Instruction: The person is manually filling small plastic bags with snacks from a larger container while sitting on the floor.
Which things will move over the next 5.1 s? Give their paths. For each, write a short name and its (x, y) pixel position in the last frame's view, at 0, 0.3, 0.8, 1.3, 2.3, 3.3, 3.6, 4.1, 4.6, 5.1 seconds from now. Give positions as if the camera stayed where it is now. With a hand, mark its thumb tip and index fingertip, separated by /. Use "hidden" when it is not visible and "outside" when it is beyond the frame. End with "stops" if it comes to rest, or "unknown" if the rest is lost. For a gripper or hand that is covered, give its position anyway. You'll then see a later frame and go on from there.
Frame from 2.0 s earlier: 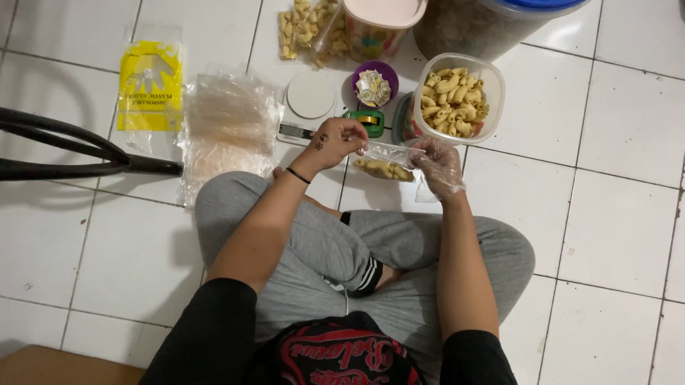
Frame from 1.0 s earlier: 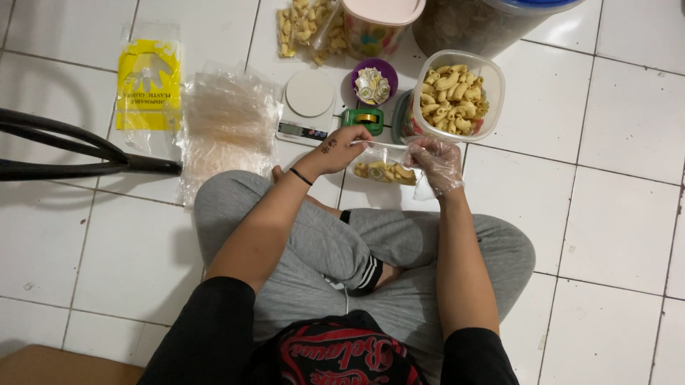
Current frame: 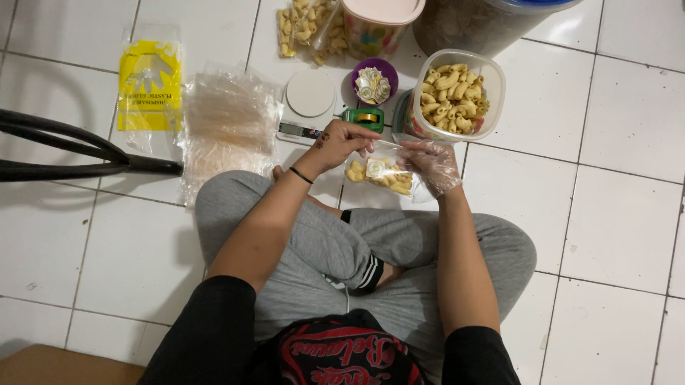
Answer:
small clear bag filled with snacks: (380, 171) (382, 170) (366, 168) (348, 148) (350, 152) (349, 151) stops
left hand: (366, 142)/(379, 135) (366, 148)/(377, 139) (360, 157)/(363, 153) (346, 116)/(347, 111) (356, 109)/(352, 114) (364, 124)/(351, 125) (353, 112)/(351, 121) (347, 118)/(348, 123) (341, 120)/(343, 125) (343, 114)/(343, 118)
right hand: (409, 152)/(404, 141) (404, 157)/(403, 144) (387, 165)/(387, 161) (369, 145)/(367, 139) (369, 149)/(367, 144) (360, 149)/(359, 144) (363, 149)/(362, 145) stops

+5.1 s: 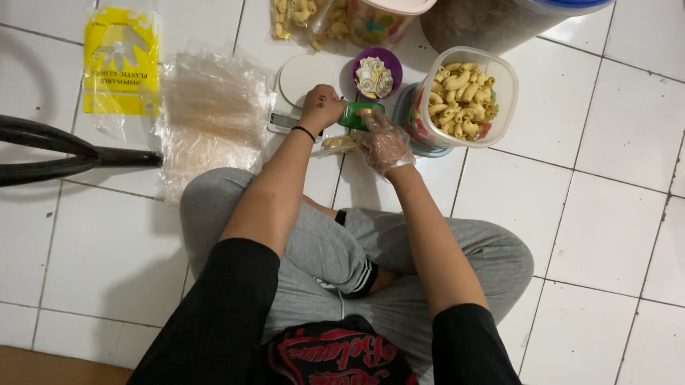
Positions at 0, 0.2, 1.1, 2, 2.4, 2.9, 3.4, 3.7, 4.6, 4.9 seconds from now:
small clear bag filled with snacks: (339, 143) (340, 141) (341, 142) (340, 140) (341, 140) (345, 143) (381, 151) (385, 151) (388, 159) (389, 167)
left hand: (337, 102)/(337, 107) (354, 102)/(350, 112) (348, 97)/(341, 100) (333, 104)/(334, 108) (335, 103)/(333, 112) (350, 80)/(353, 75) (370, 137)/(355, 99) (378, 140)/(360, 104) (371, 141)/(377, 140) (382, 154)/(385, 152)
right hand: (360, 148)/(361, 143) (361, 145)/(359, 138) (360, 148)/(362, 144) (363, 147)/(363, 143) (362, 146)/(360, 142) (365, 144)/(365, 139) (396, 149)/(393, 146) (396, 147)/(393, 144) (396, 151)/(394, 147) (391, 157)/(389, 154)

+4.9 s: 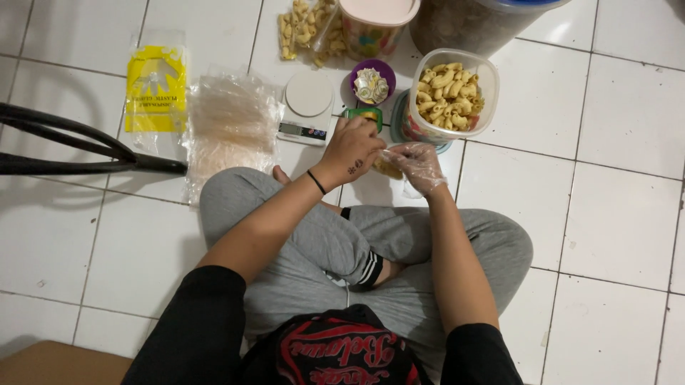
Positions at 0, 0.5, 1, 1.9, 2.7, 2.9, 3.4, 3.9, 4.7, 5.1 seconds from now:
small clear bag filled with snacks: (387, 165) (380, 162) (377, 165) (374, 151) (369, 151) (370, 149) (362, 148) (306, 40) (334, 12) (311, 14)
left hand: (379, 152)/(381, 150) (374, 153)/(371, 155) (376, 154)/(376, 157) (360, 130)/(375, 127) (361, 137)/(362, 137) (358, 134)/(365, 130) (354, 131)/(355, 136) (302, 51)/(303, 62) (338, 43)/(337, 42) (296, 48)/(300, 51)
right hand: (389, 157)/(388, 154) (385, 157)/(384, 154) (381, 161)/(381, 154) (406, 150)/(400, 140) (397, 145)/(396, 144) (397, 144)/(397, 144) (392, 144)/(393, 142) (377, 141)/(375, 138) (369, 141)/(368, 139) (367, 145)/(366, 141)

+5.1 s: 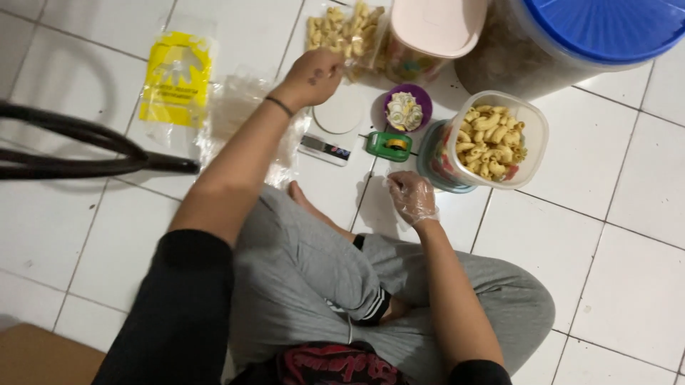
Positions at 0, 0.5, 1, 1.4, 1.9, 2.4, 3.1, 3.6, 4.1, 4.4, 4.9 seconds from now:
empty clear plastic bag: hidden hidden (252, 142) (245, 144) (249, 144) (264, 138) (303, 135) (369, 181) (382, 207) (391, 182) (404, 177)
left hand: (335, 71)/(338, 74) (242, 155)/(236, 133) (239, 163)/(226, 138) (219, 141)/(221, 133) (221, 147)/(214, 140) (234, 148)/(229, 150) (240, 162)/(233, 168) (351, 108)/(352, 138) (389, 156)/(389, 167) (407, 151)/(409, 158) (400, 139)/(385, 159)
right hand: (392, 186)/(391, 181) (269, 174)/(266, 146) (268, 147)/(265, 136) (265, 150)/(253, 133) (256, 130)/(289, 106) (287, 129)/(291, 119) (331, 116)/(344, 110) (382, 178)/(384, 181) (395, 225)/(397, 230) (415, 206)/(404, 193) (426, 187)/(434, 172)

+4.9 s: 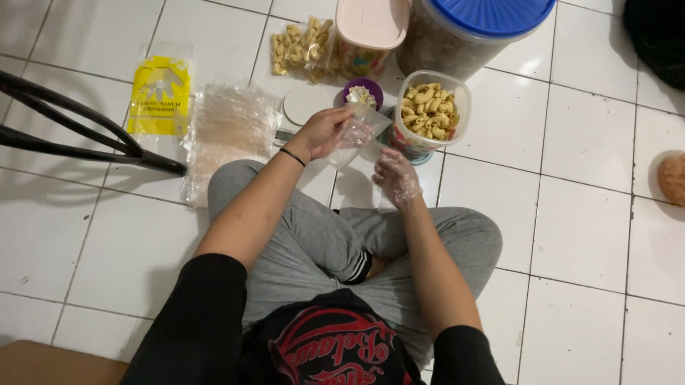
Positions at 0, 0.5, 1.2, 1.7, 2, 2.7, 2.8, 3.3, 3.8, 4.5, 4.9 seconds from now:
empty clear plastic bag: (358, 135) (363, 138) (366, 129) (365, 129) (367, 145) (368, 142) (367, 138) (365, 143) (359, 150) (351, 159) (351, 156)
left hand: (349, 106)/(340, 122) (357, 103)/(345, 120) (336, 115)/(338, 128) (333, 115)/(341, 124) (334, 114)/(335, 132) (340, 121)/(333, 141) (343, 122)/(337, 147) (345, 129)/(347, 139) (334, 118)/(328, 142) (368, 158)/(356, 174) (370, 164)/(354, 178)
right hand: (381, 160)/(384, 148) (369, 136)/(364, 136) (394, 154)/(400, 140) (396, 153)/(398, 155) (395, 159)/(395, 157) (397, 157)/(396, 156) (397, 157)/(396, 156) (393, 160)/(390, 159) (395, 159)/(395, 153) (356, 186)/(364, 161) (357, 184)/(362, 163)

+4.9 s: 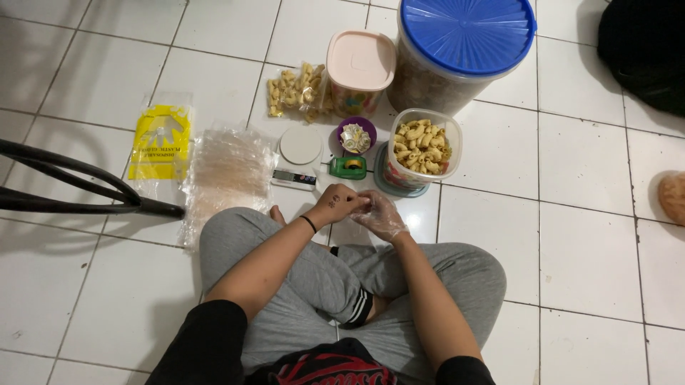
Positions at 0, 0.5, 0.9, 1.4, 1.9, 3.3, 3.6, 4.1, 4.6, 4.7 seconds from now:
empty clear plastic bag: (345, 190) (348, 181) (347, 179) (351, 178) (360, 180) (353, 181) (352, 185) (349, 192) (345, 203) (345, 203)
left hand: (363, 197)/(348, 211) (356, 197)/(345, 209) (355, 191)/(343, 204) (358, 203)/(347, 209) (359, 198)/(348, 209) (349, 166)/(358, 170) (350, 164)/(358, 169) (357, 167)/(361, 175) (359, 178)/(362, 183) (360, 179)/(363, 184)
right hand: (351, 217)/(356, 196) (367, 205)/(370, 187) (355, 213)/(354, 200) (359, 210)/(370, 187) (363, 209)/(376, 186) (359, 211)/(358, 182) (356, 193)/(355, 186) (349, 193)/(354, 173) (345, 191)/(342, 185) (351, 192)/(350, 178)

